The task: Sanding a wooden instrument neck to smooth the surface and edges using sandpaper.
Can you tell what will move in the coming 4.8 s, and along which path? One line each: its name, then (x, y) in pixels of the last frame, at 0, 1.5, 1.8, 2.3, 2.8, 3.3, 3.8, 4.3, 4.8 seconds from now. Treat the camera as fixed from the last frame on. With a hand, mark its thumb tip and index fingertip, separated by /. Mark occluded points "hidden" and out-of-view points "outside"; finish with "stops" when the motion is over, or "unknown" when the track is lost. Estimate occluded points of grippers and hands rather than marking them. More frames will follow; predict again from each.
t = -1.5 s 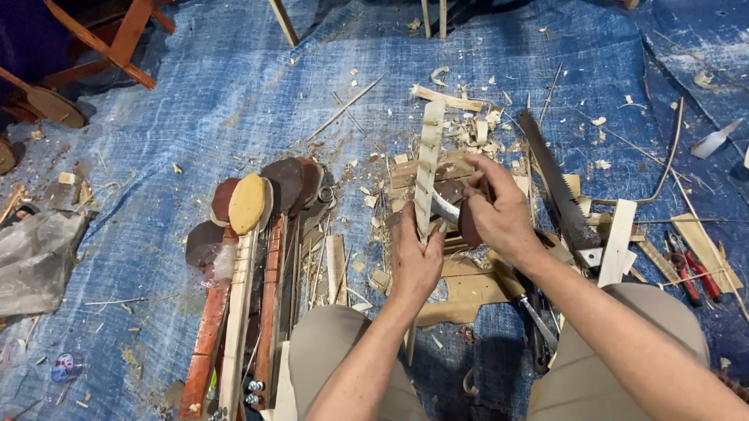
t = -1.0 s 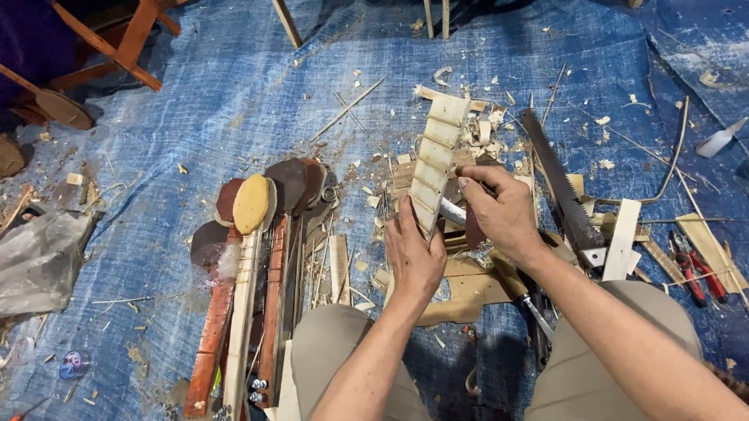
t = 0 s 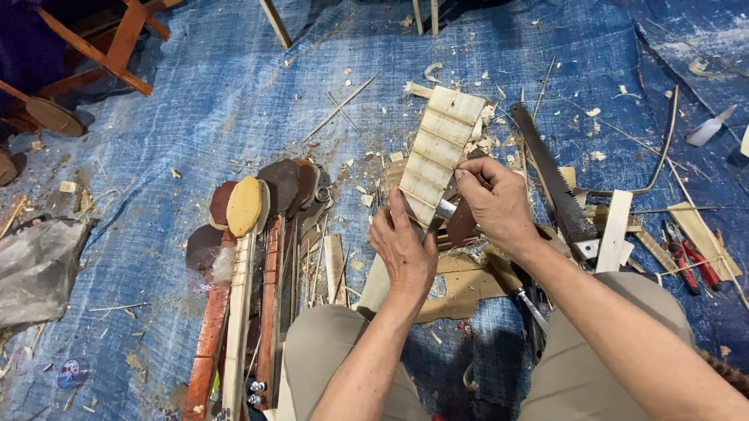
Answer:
pale wooden fretted instrument neck: (412, 210) (421, 229) (422, 213) (434, 224) (435, 266) (438, 277) (436, 275) (452, 276) (429, 268)
reddish-brown sandpaper piece with grey back: (463, 220) (455, 220) (457, 220) (468, 221) (421, 207) (460, 151) (475, 143) (500, 156) (447, 190)
left hand: (431, 230)/(392, 186) (419, 215)/(432, 221) (424, 225)/(430, 225) (435, 225)/(446, 231) (407, 213)/(464, 241) (418, 216)/(480, 261) (412, 213)/(472, 253) (426, 221)/(482, 256) (404, 213)/(457, 242)
right hand: (461, 176)/(457, 169) (459, 204)/(466, 174) (452, 206)/(451, 210) (453, 217)/(455, 212) (445, 240)/(433, 208) (467, 188)/(457, 159) (483, 162)/(473, 146) (526, 173)/(504, 155) (472, 195)/(446, 187)

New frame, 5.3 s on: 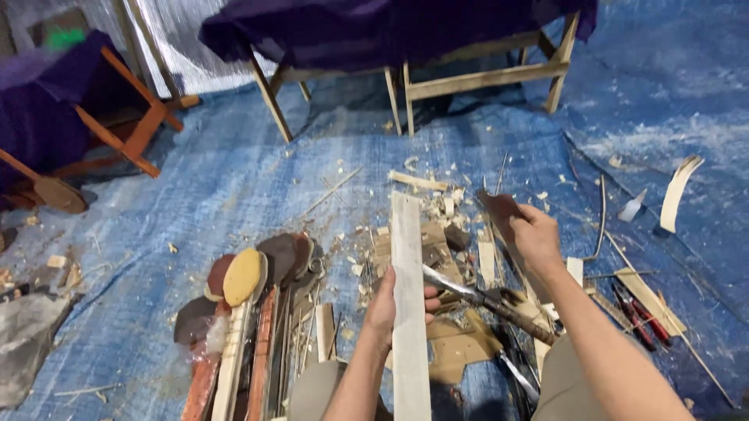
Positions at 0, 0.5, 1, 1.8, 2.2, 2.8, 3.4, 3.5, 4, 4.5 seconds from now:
pale wooden fretted instrument neck: (408, 306) (414, 294) (400, 282) (405, 302) (418, 300) (415, 288) (420, 282) (431, 289) (411, 267) (419, 278)
reddish-brown sandpaper piece with grey back: (503, 214) (496, 215) (466, 205) (400, 273) (408, 257) (411, 274) (407, 278) (438, 216) (410, 288) (423, 251)
left hand: (386, 263)/(427, 279) (391, 254)/(426, 262) (372, 238)/(412, 245) (400, 251)/(404, 262) (408, 257)/(418, 260) (394, 252)/(415, 258) (395, 249)/(413, 255) (408, 253)/(428, 258) (384, 238)/(414, 242) (395, 241)/(421, 248)
right hand: (511, 216)/(506, 203) (502, 223)/(498, 207) (470, 210)/(470, 193) (426, 282)/(399, 275) (430, 260)/(408, 252) (435, 276)/(414, 267) (423, 299)/(407, 293) (447, 239)/(431, 234) (411, 302)/(407, 301) (447, 256)/(427, 254)

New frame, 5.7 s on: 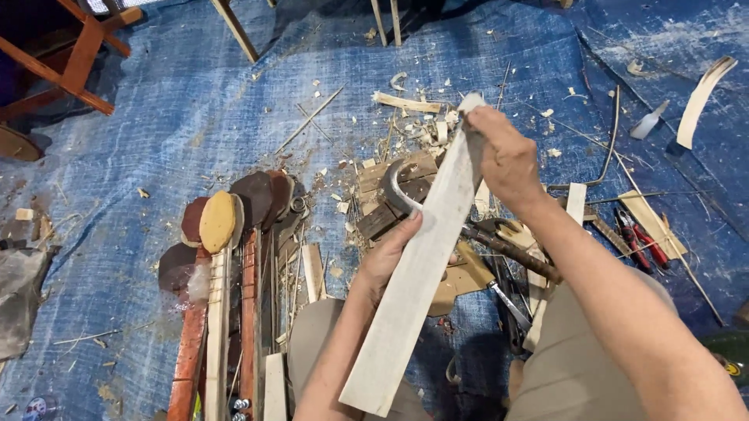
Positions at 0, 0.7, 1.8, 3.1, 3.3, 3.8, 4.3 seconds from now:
pale wooden fretted instrument neck: (428, 251) (409, 222) (387, 201) (391, 205) (393, 208) (411, 224) (432, 239)
reddish-brown sandpaper piece with grey back: (472, 110) (465, 120) (377, 221) (397, 206) (377, 257) (403, 200) (471, 125)
left hand: (417, 216)/(440, 222) (382, 195)/(410, 202) (351, 180)/(384, 181) (354, 185)/(380, 180) (358, 188)/(389, 183) (377, 199)/(401, 194) (422, 210)/(438, 206)
right hand: (482, 131)/(461, 122) (484, 139)/(467, 133) (398, 239)/(370, 239) (422, 230)/(399, 226) (401, 272)/(382, 262) (440, 212)/(407, 206) (484, 143)/(460, 138)

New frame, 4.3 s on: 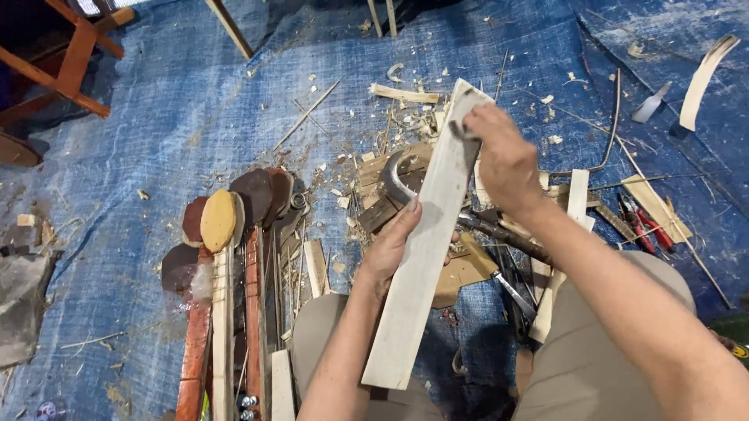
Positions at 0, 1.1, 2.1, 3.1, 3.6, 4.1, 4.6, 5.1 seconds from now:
pale wooden fretted instrument neck: (431, 232) (418, 239) (424, 239) (411, 221) (401, 213) (384, 192) (391, 199) (355, 187)
reddish-brown sandpaper piece with grey back: (467, 115) (422, 163) (461, 122) (430, 142) (403, 180) (364, 268) (361, 300) (410, 214)
left hand: (420, 203)/(436, 198) (410, 203)/(425, 196) (409, 206)/(431, 206) (384, 196)/(410, 183) (373, 188)/(403, 188) (360, 158)/(398, 168) (368, 176)/(399, 182) (341, 171)/(337, 163)
right hand: (480, 132)/(457, 129) (437, 173)/(425, 168) (476, 137)/(454, 142) (450, 163)/(428, 161) (420, 201)/(403, 202) (390, 283)/(375, 269) (388, 305)/(361, 286) (426, 224)/(409, 213)

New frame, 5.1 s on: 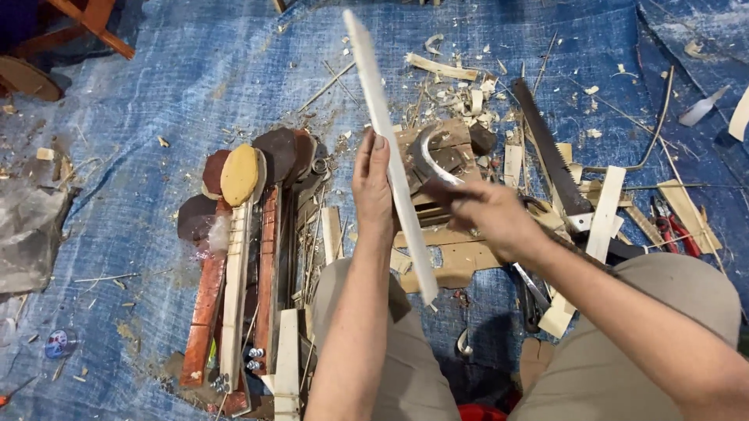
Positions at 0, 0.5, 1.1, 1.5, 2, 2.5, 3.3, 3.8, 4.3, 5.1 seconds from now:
pale wooden fretted instrument neck: (390, 158) (383, 142) (395, 127) (421, 123) (425, 130) (390, 146) (398, 141) (399, 138) (405, 133) (427, 107)
reddish-brown sandpaper piece with grey back: (442, 193) (442, 218) (460, 183) (459, 166) (440, 142) (471, 140) (501, 119) (502, 116) (486, 117) (439, 134)
left hand: (379, 138)/(372, 130) (375, 136)/(340, 132) (381, 149)/(391, 147) (409, 150)/(417, 133) (422, 170)/(431, 143) (377, 163)/(409, 152) (378, 151)/(408, 135) (376, 150)/(409, 131) (383, 141)/(415, 126) (432, 159)/(432, 125)
right hand: (458, 205)/(442, 192) (426, 242)/(420, 217) (473, 197)/(459, 184) (459, 180)/(444, 171) (460, 161)/(436, 146) (481, 156)/(470, 136) (504, 119)/(497, 108) (506, 113)/(497, 105) (494, 135)/(485, 117) (455, 154)/(432, 137)

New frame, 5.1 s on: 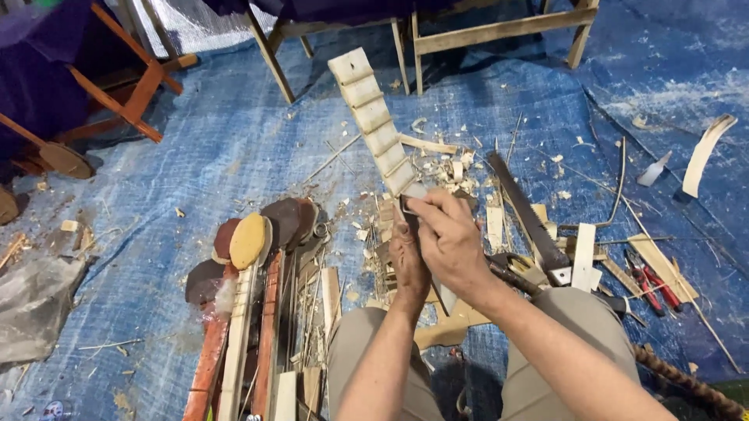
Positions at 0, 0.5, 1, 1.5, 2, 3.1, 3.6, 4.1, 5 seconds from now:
pale wooden fretted instrument neck: (401, 181) (405, 182) (405, 184) (401, 191) (410, 191) (406, 205) (416, 208) (421, 209) (404, 208)
reddish-brown sandpaper piece with grey back: (412, 202) (427, 193) (434, 191) (425, 192) (424, 203) (403, 260) (406, 271) (410, 266) (398, 303)
left hand: (407, 223)/(408, 195) (410, 220)/(405, 198) (404, 226)/(413, 201) (374, 213)/(424, 222) (386, 208)/(424, 218) (380, 205)/(407, 204) (392, 202)/(424, 210) (397, 203)/(428, 212) (380, 200)/(417, 208)
right hand: (426, 218)/(406, 205) (438, 211)/(418, 202) (441, 208)/(421, 196) (428, 210)/(410, 206) (429, 217)/(412, 215) (411, 274)/(397, 269) (413, 287)/(398, 284) (424, 276)/(402, 275) (411, 316)/(392, 311)

